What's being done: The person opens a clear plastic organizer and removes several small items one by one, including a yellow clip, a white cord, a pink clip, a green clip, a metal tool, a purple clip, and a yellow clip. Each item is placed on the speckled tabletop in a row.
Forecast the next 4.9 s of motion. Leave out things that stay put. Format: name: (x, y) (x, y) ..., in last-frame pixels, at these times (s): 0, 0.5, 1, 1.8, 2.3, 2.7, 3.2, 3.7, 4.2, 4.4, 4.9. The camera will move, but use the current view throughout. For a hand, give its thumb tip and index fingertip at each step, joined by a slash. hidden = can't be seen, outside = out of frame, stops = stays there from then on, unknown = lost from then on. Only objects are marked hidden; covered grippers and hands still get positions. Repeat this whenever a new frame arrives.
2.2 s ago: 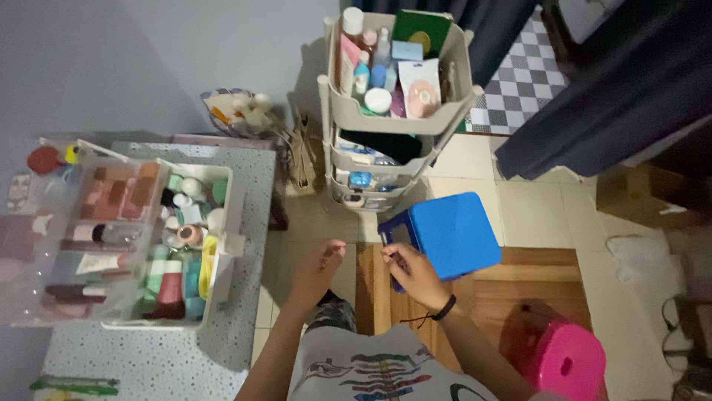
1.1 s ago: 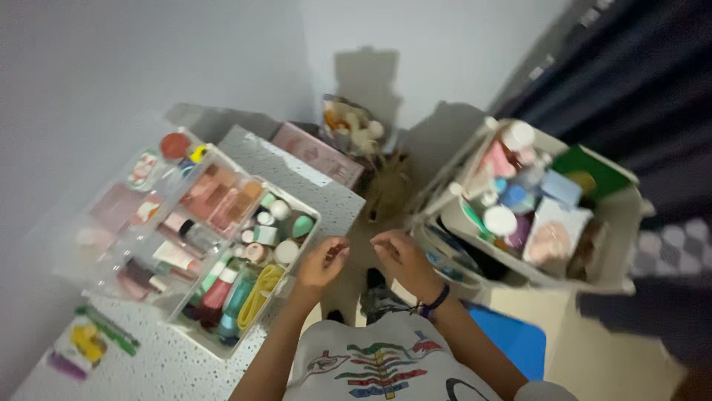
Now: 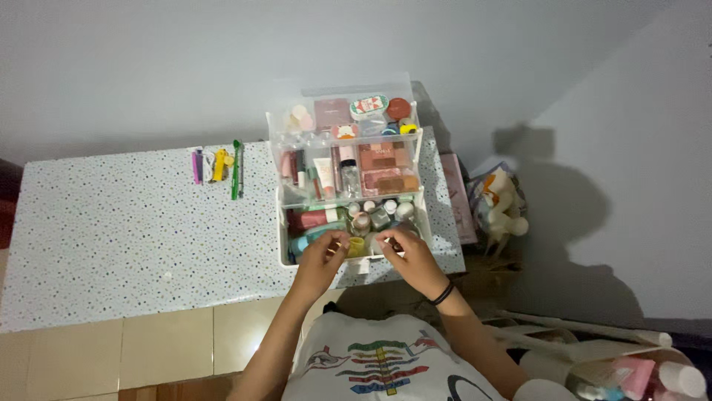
small yellow clip: (408, 129) (408, 129) (408, 129) (408, 129) (402, 147) (413, 174) (382, 219) (343, 249) (290, 335) (266, 393) outside
left hand: (347, 245)/(346, 238) (341, 231)/(341, 224) (351, 193)/(349, 182) (359, 166)/(357, 158) (356, 167)/(355, 158) (355, 177)/(355, 171) (338, 203)/(337, 195) (296, 261)/(295, 254) (253, 382)/(249, 376) outside outside
right hand: (381, 245)/(380, 238) (377, 236)/(375, 230) (399, 177)/(402, 169) (401, 148)/(403, 143) (405, 140)/(411, 139) (419, 166)/(418, 161) (385, 208)/(378, 211) (345, 235)/(339, 235) (288, 317)/(286, 321) (267, 373)/(264, 375) outside

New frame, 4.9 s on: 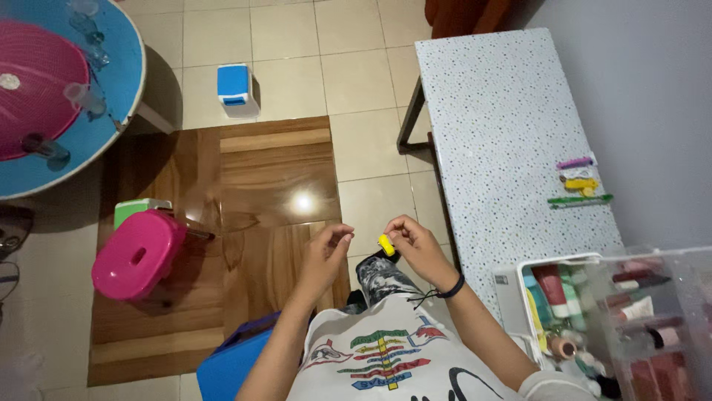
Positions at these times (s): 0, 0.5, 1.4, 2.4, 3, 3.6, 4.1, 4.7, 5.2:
small yellow clip: (386, 244) (396, 187) (489, 124) (532, 158) (566, 168) (584, 163) (585, 160) (579, 167) (580, 166)
left hand: (349, 238)/(351, 230) (364, 185)/(365, 179) (461, 109)/(463, 108) (541, 121)/(547, 123) (570, 125)/(577, 127) (573, 119)/(576, 122) (574, 117)/(580, 121) (574, 118)/(580, 122) (570, 116)/(573, 119)
right hand: (391, 235)/(387, 235) (398, 188)/(396, 187) (485, 141)/(485, 138) (525, 175)/(526, 175) (566, 179)/(565, 180) (577, 173)/(579, 174) (576, 170)/(582, 168) (575, 174)/(577, 177) (580, 176)/(578, 180)

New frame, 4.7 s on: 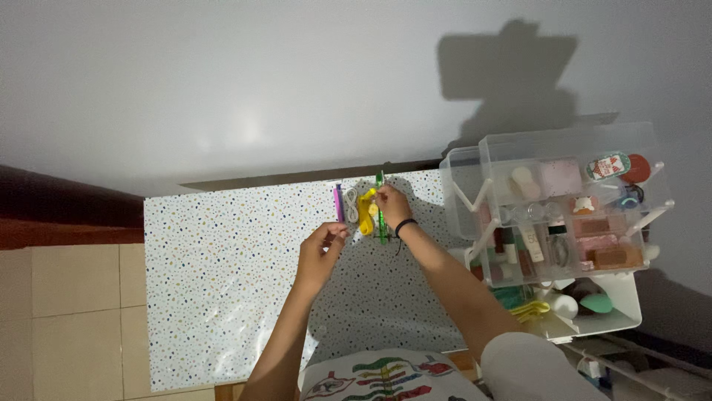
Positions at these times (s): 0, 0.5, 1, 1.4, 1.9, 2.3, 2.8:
small yellow clip: (370, 194) (371, 194) (386, 187) stops
left hand: (342, 236)/(346, 227) (338, 236)/(340, 230) (337, 241)/(337, 234) (347, 252)/(348, 247) (388, 273)/(387, 265) (450, 306)/(452, 299) (546, 398)/(547, 389)
right hand: (376, 196)/(378, 193) (380, 196)/(382, 196) (376, 243)/(373, 233) (399, 258)/(398, 246) (435, 288)/(436, 275) (491, 340)/(495, 324) outside

